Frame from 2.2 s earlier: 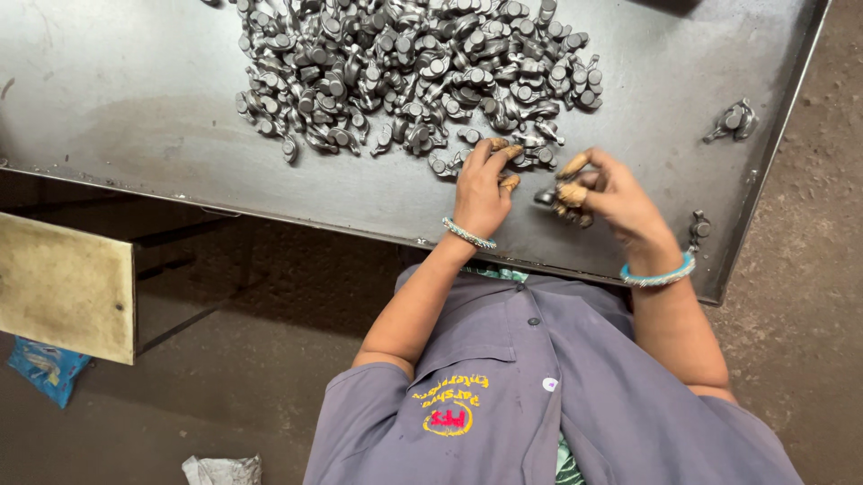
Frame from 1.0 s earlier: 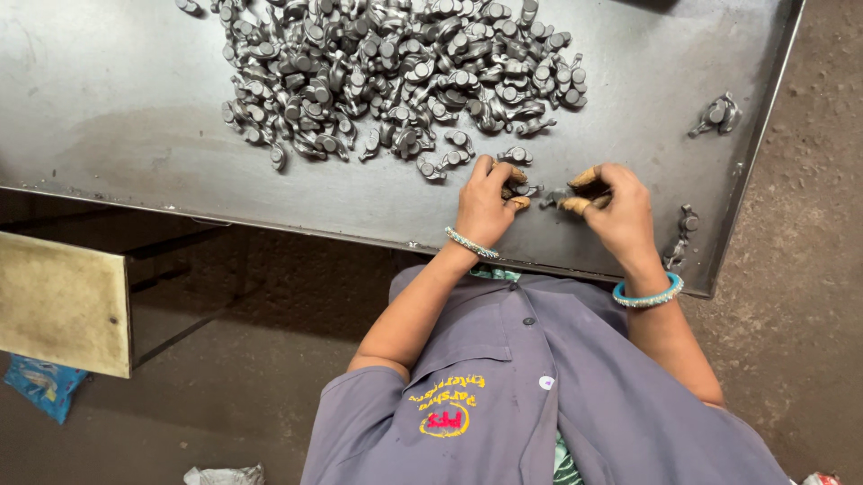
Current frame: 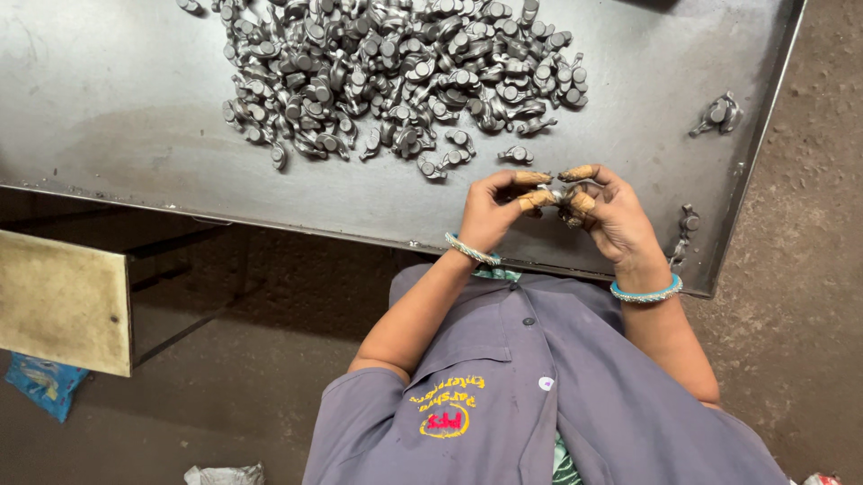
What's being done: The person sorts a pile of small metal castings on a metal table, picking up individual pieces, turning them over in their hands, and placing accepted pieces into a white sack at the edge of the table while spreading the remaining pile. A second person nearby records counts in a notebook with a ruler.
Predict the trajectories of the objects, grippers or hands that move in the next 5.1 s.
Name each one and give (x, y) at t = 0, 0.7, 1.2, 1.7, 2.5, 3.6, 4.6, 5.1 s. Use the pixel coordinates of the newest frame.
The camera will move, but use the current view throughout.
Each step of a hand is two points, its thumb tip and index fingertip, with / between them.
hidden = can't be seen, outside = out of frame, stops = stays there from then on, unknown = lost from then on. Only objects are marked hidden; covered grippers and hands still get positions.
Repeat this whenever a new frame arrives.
small grey metal casting: (566, 197) (605, 69) hidden hidden hidden hidden hidden hidden
small grey metal casting: (529, 197) (527, 188) (530, 186) (545, 184) hidden hidden hidden hidden
small grey metal casting: (516, 156) (516, 156) (516, 156) (516, 156) (544, 175) hidden hidden hidden
small grey metal casting: (430, 170) (430, 170) (430, 170) (430, 170) hidden (495, 188) (518, 184) (543, 181)
small grey metal casting: (460, 139) (460, 139) (460, 139) (460, 139) (488, 148) (513, 158) (558, 157) hidden
small grey metal casting: (456, 158) (456, 158) (456, 158) (456, 158) (476, 165) (521, 169) (521, 169) (551, 158)
left hand: (543, 196)/(545, 179) (488, 175)/(487, 161) (511, 178)/(512, 166) (509, 180)/(502, 166) (484, 190)/(475, 142) (486, 173)/(474, 113) (519, 202)/(500, 136) (513, 194)/(503, 139)
right hand: (576, 194)/(575, 178) (594, 134)/(605, 111) (543, 190)/(550, 177) (564, 177)/(566, 155) (553, 174)/(556, 158) (527, 190)/(537, 171) (581, 149)/(579, 150) (574, 154)/(561, 129)

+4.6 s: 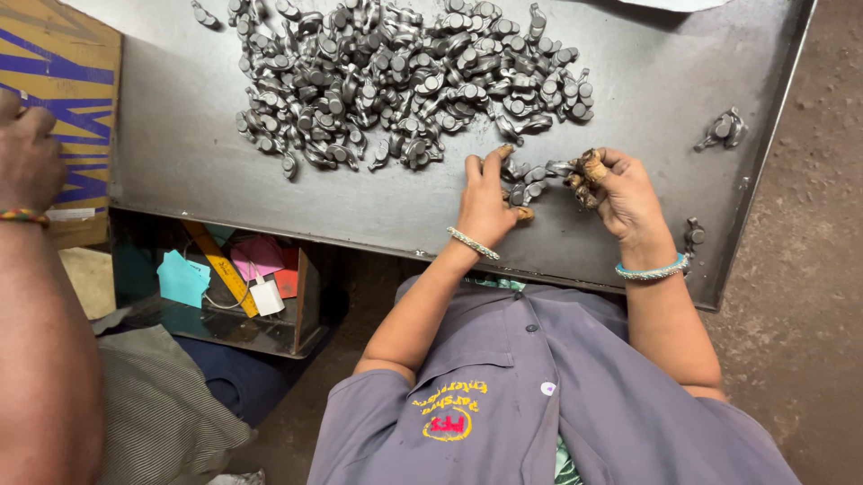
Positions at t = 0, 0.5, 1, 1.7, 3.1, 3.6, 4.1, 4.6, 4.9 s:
small grey metal casting: (523, 195) (548, 192) (548, 192) (567, 194) hidden hidden hidden hidden hidden
small grey metal casting: (535, 175) (556, 170) (594, 182) hidden hidden hidden hidden hidden hidden
small grey metal casting: hidden (530, 189) (530, 189) (520, 200) (572, 195) (564, 209) hidden hidden hidden
small grey metal casting: hidden hidden hidden (540, 172) (540, 172) (543, 175) (548, 184) (557, 195) hidden
left hand: (524, 213)/(506, 148) (519, 205)/(509, 151) (528, 213)/(515, 159) (553, 209)/(547, 185) (530, 199)/(517, 176) (528, 190)/(536, 174) (522, 192)/(520, 183) (526, 181)/(519, 173) (497, 142)/(501, 112)
right hand: (586, 161)/(585, 162) (579, 167)/(566, 141) (604, 207)/(594, 184) (586, 197)/(588, 178) (577, 202)/(589, 182) (580, 206)/(577, 191) (564, 186)/(557, 166) (567, 185)/(561, 178) (544, 150)/(557, 127)

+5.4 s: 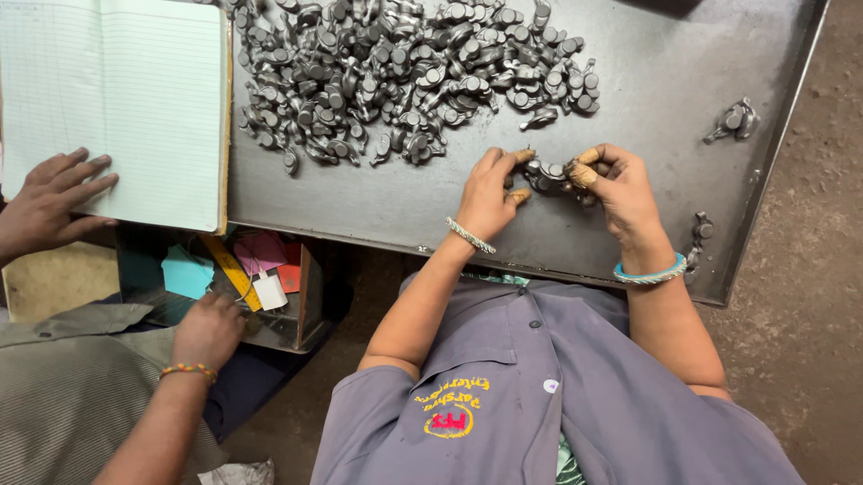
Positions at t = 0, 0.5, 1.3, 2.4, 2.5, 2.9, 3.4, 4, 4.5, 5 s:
small grey metal casting: (573, 175) (584, 110) hidden hidden hidden hidden hidden hidden hidden hidden
small grey metal casting: (542, 175) (537, 169) (570, 175) hidden hidden hidden hidden hidden hidden hidden
small grey metal casting: hidden (543, 184) hidden (569, 189) (577, 188) (573, 199) hidden hidden hidden hidden
small grey metal casting: (539, 119) (539, 119) (539, 119) (535, 122) (532, 129) (540, 167) (553, 183) (590, 143) hidden hidden
left hand: (519, 192)/(521, 157) (510, 183)/(501, 144) (545, 186)/(542, 174) (519, 133)/(524, 104) (519, 142)/(525, 116) (533, 179)/(520, 157) (525, 176)/(531, 169) (539, 153)/(529, 135) (516, 101)/(535, 47) (530, 190)/(534, 132)
right hand: (576, 169)/(580, 164) (565, 130)/(585, 107) (587, 177)/(582, 157) (577, 184)/(581, 170) (595, 182)/(585, 174) (592, 182)/(588, 171) (576, 173)/(568, 168) (591, 136)/(605, 132) (555, 112)/(555, 84) (577, 174)/(595, 152)

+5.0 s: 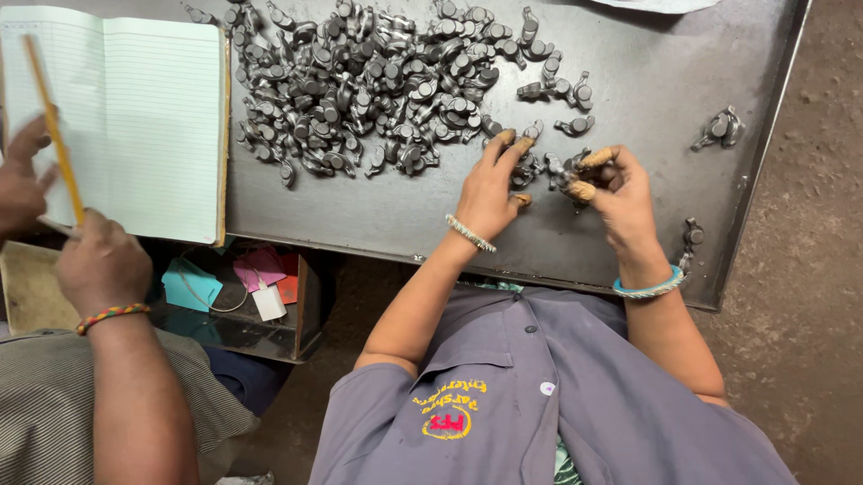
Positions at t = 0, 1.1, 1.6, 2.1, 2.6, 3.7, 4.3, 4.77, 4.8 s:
small grey metal casting: hidden (569, 179) (586, 199) hidden hidden hidden hidden hidden hidden
small grey metal casting: hidden (548, 166) (548, 166) (548, 166) (559, 182) hidden hidden hidden hidden
small grey metal casting: (576, 125) (576, 125) (576, 125) (576, 125) (576, 125) (573, 143) (575, 189) hidden hidden
left hand: (524, 198)/(527, 142) (504, 201)/(491, 167) (505, 201)/(492, 168) (511, 199)/(495, 165) (541, 207)/(529, 178) (495, 186)/(484, 156) stops
right hand: (570, 182)/(587, 161) (563, 186)/(575, 167) (607, 202)/(594, 180) (568, 166)/(580, 134) (574, 185)/(579, 163) (570, 157)/(586, 138) (588, 184)/(572, 171) (531, 165)/(522, 139) (530, 168)/(519, 144)

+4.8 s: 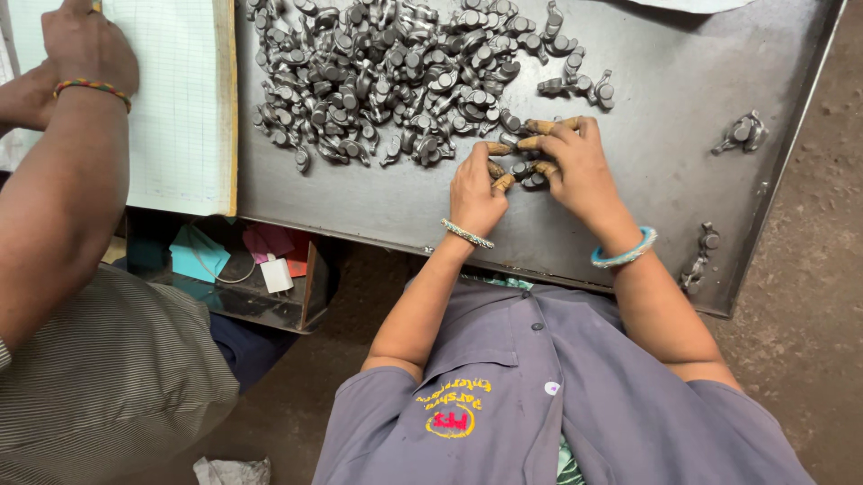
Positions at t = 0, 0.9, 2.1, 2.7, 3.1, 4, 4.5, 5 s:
small grey metal casting: (531, 175) (547, 181) (717, 127) stops
small grey metal casting: hidden hidden (566, 169) (589, 181) (585, 105) hidden hidden hidden
small grey metal casting: hidden (559, 138) (559, 138) (559, 138) (559, 138) (605, 174) (604, 170) (643, 51)
left hand: (502, 180)/(497, 152) (527, 178)/(523, 155) (523, 175)/(514, 118) (523, 183)/(521, 132) stops
right hand: (544, 165)/(535, 141) (564, 188)/(563, 166) (575, 188)/(572, 170) (602, 181)/(585, 171) (578, 147)/(589, 109) (623, 177)/(606, 162) (622, 165)/(592, 161) (593, 140)/(601, 107)

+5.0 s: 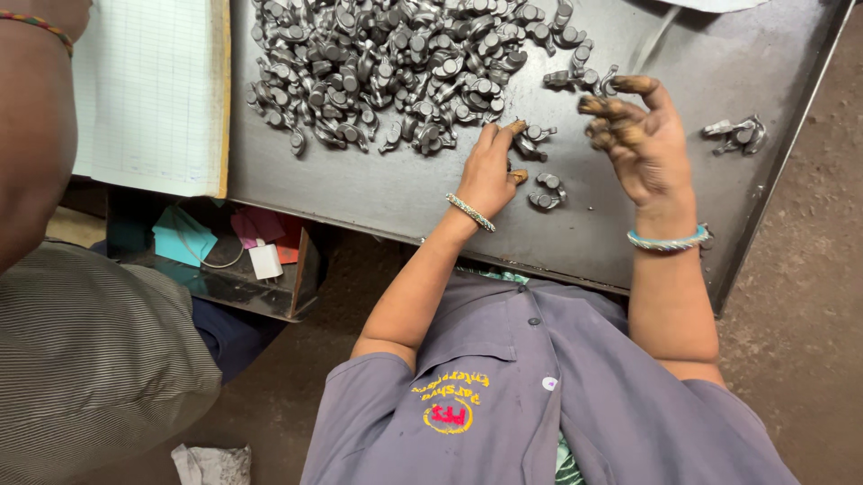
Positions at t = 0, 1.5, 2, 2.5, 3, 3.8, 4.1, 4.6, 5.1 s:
small grey metal casting: (534, 140) (527, 144) (552, 167) (583, 182) hidden hidden hidden hidden hidden
small grey metal casting: (550, 182) (550, 182) (550, 182) (550, 182) (546, 190) (577, 175) (577, 181) (612, 125) hidden
small grey metal casting: (545, 201) (545, 201) (545, 201) (545, 201) (535, 202) (542, 188) (549, 166) (549, 166) (559, 165)
left hand: (521, 175)/(521, 124) (496, 142)/(490, 130) (532, 180)/(528, 160) (530, 177)/(518, 170) (539, 219)/(520, 191) (563, 198)/(555, 169) (551, 193)/(550, 183) (516, 162)/(516, 157) (505, 157)/(502, 145)
right hand: (595, 136)/(604, 103) (518, 160)/(531, 129) (566, 174)/(578, 145) (582, 166)/(584, 160) (548, 187)/(549, 169) (598, 179)/(607, 163) (592, 183)/(588, 167) (606, 145)/(621, 130) (557, 164)/(574, 149)

